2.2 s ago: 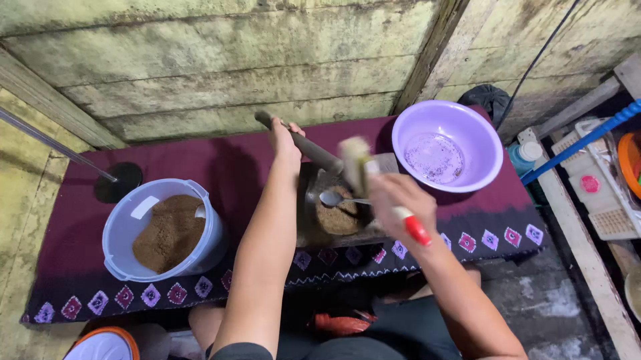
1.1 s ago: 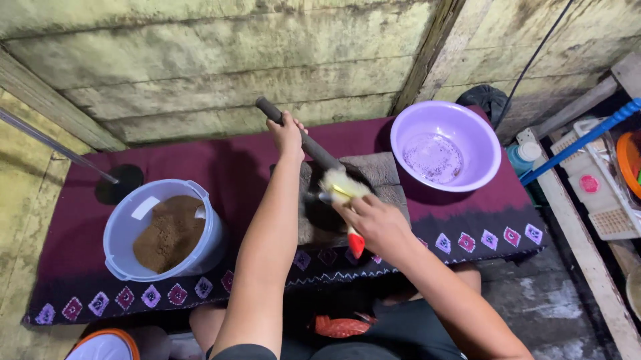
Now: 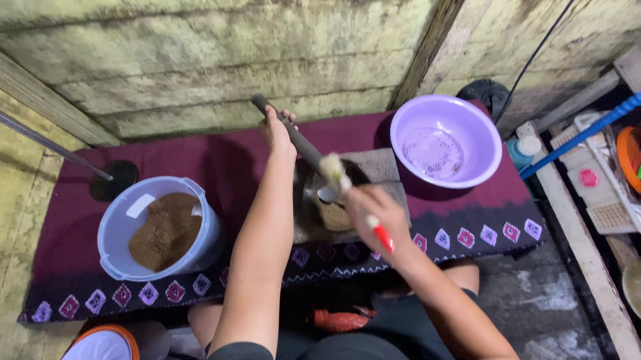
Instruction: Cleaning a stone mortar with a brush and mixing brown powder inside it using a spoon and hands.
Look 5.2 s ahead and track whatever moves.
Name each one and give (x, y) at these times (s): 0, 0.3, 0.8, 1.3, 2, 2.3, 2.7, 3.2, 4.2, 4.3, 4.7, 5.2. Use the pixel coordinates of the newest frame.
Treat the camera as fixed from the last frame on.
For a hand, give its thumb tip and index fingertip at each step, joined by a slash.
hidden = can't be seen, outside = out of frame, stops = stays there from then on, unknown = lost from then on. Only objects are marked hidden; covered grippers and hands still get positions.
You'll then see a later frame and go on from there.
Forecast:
paintbrush with red-tipped handle: (353, 195) (343, 201) (335, 209) (325, 206) (333, 209) (362, 154) (347, 221) (327, 227) (399, 179) (389, 182) (400, 163) (390, 153)
left hand: (267, 104)/(276, 112) (270, 104)/(286, 105) (267, 99)/(284, 107) (266, 110)/(283, 112) (275, 99)/(284, 111) (277, 94)/(283, 105) (274, 99)/(281, 109) (273, 103)/(289, 104) (273, 101)/(282, 109) stops
right hand: (350, 206)/(345, 193) (340, 215)/(336, 206) (331, 225)/(330, 224) (324, 225)/(322, 224) (336, 220)/(331, 210) (362, 164)/(360, 149) (349, 229)/(344, 226) (329, 242)/(324, 230) (392, 190)/(391, 180) (380, 197)/(379, 190) (391, 181)/(381, 179) (346, 187)/(338, 155)

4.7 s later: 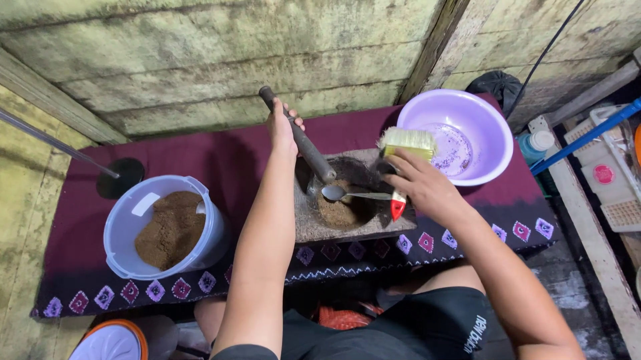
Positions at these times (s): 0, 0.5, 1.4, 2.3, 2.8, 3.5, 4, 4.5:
paintbrush with red-tipped handle: (406, 162) (395, 152) (405, 155) (403, 163) (415, 164) (441, 188) (427, 169) (404, 166)
left hand: (276, 97)/(286, 107) (278, 100)/(285, 108) (286, 103)/(289, 111) (286, 102)/(290, 111) (283, 103)/(289, 112) (286, 106)/(287, 113) stops
right hand: (396, 180)/(385, 178) (349, 187)/(341, 154) (350, 171)/(341, 155) (346, 178)/(333, 163) (358, 169)/(346, 151) (472, 167)/(457, 152) (383, 178)/(385, 139) (346, 174)/(336, 155)

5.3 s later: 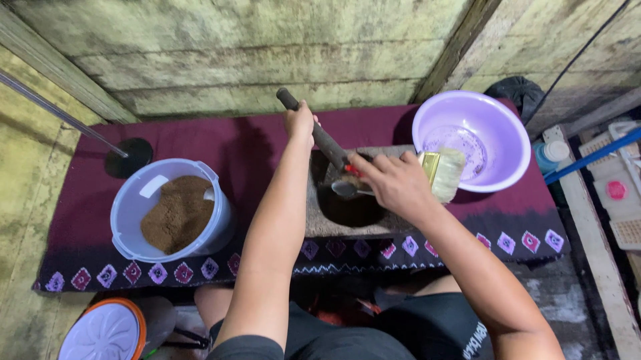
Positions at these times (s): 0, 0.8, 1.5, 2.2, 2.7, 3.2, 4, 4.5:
paintbrush with red-tipped handle: (423, 170) (375, 180) (365, 208) (375, 198) (393, 188) (422, 184) (548, 210) (525, 213)
left hand: (304, 101)/(307, 109) (299, 92)/(301, 99) (298, 88)/(301, 98) (302, 98)/(307, 108) (301, 98)/(308, 111) (299, 97)/(306, 109) (289, 96)/(301, 105) (286, 95)/(296, 101)
right hand: (361, 176)/(350, 155) (390, 167)/(394, 170) (377, 210)/(380, 210) (384, 230)/(381, 214) (401, 216)/(395, 205) (426, 214)/(423, 199) (528, 225)/(534, 209) (510, 232)/(511, 218)

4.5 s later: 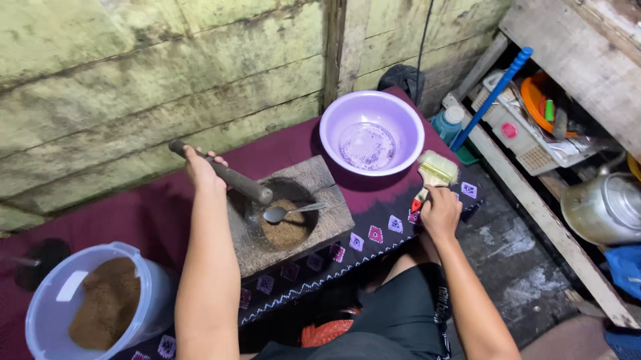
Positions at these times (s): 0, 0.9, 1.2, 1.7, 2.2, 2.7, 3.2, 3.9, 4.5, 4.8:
long dark pestle: (221, 172) (205, 285) (215, 316) (137, 355) (180, 287) (188, 279) (173, 252) stops
metal spoon: (290, 211) (290, 211) (290, 211) (280, 214) (278, 217) (277, 217) (285, 213) (291, 203) (279, 217) (289, 221)
left hand: (187, 146)/(201, 149) (155, 300)/(185, 273) (231, 328)/(231, 324) (212, 345)/(214, 355) (218, 287)/(218, 298) (225, 285)/(211, 294) (211, 290)/(195, 288) (217, 232)/(197, 214) stops
right hand: (430, 199)/(425, 187) (301, 198)/(291, 205) (280, 222)/(277, 217) (283, 226)/(272, 215) (284, 233)/(272, 229) (285, 235)/(275, 234) (296, 218)/(294, 212) (298, 202)/(304, 208) (280, 214)/(291, 220) (290, 215)/(302, 220)

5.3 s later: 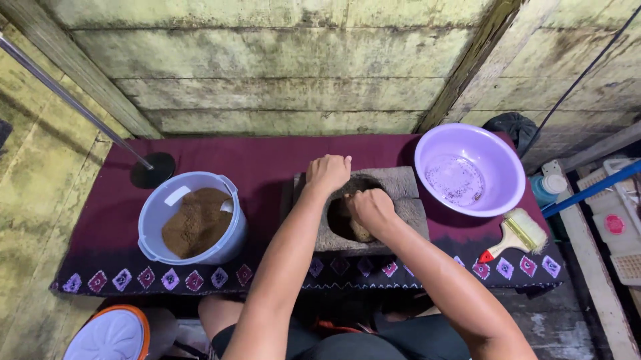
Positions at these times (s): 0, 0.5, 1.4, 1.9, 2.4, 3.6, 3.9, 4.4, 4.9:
metal spoon: (347, 203) (350, 201) (358, 202) (353, 187) (355, 186) (349, 220) (364, 223) (355, 211) (357, 200)
right hand: (356, 203)/(360, 208) (348, 206)/(358, 203) (372, 198)/(376, 207) (368, 184)/(368, 189) (363, 182)/(361, 182) (345, 224)/(352, 220) (369, 221)/(378, 223) (361, 209)/(371, 211) (376, 197)/(384, 201)

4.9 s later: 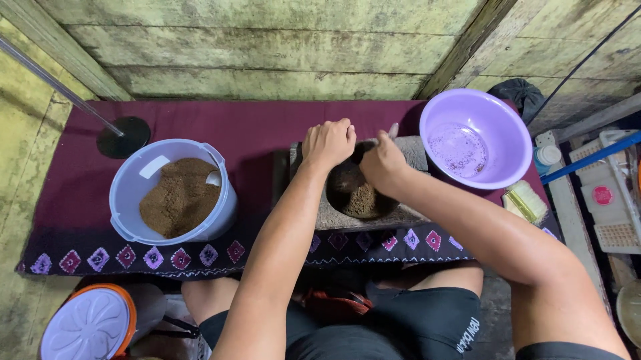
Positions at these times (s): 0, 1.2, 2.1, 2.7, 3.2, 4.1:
metal spoon: (361, 173) (352, 176) (365, 184) (382, 175) (371, 170) hidden
left hand: (351, 129)/(344, 137) (350, 125)/(346, 133) (348, 122)/(347, 128) (370, 138)/(378, 142) (363, 164)/(361, 160) (340, 175)/(335, 177)
right hand: (382, 169)/(389, 173) (364, 169)/(366, 172) (368, 172)/(369, 170) (415, 132)/(415, 138) (414, 136)/(415, 139) (412, 138)/(415, 138)

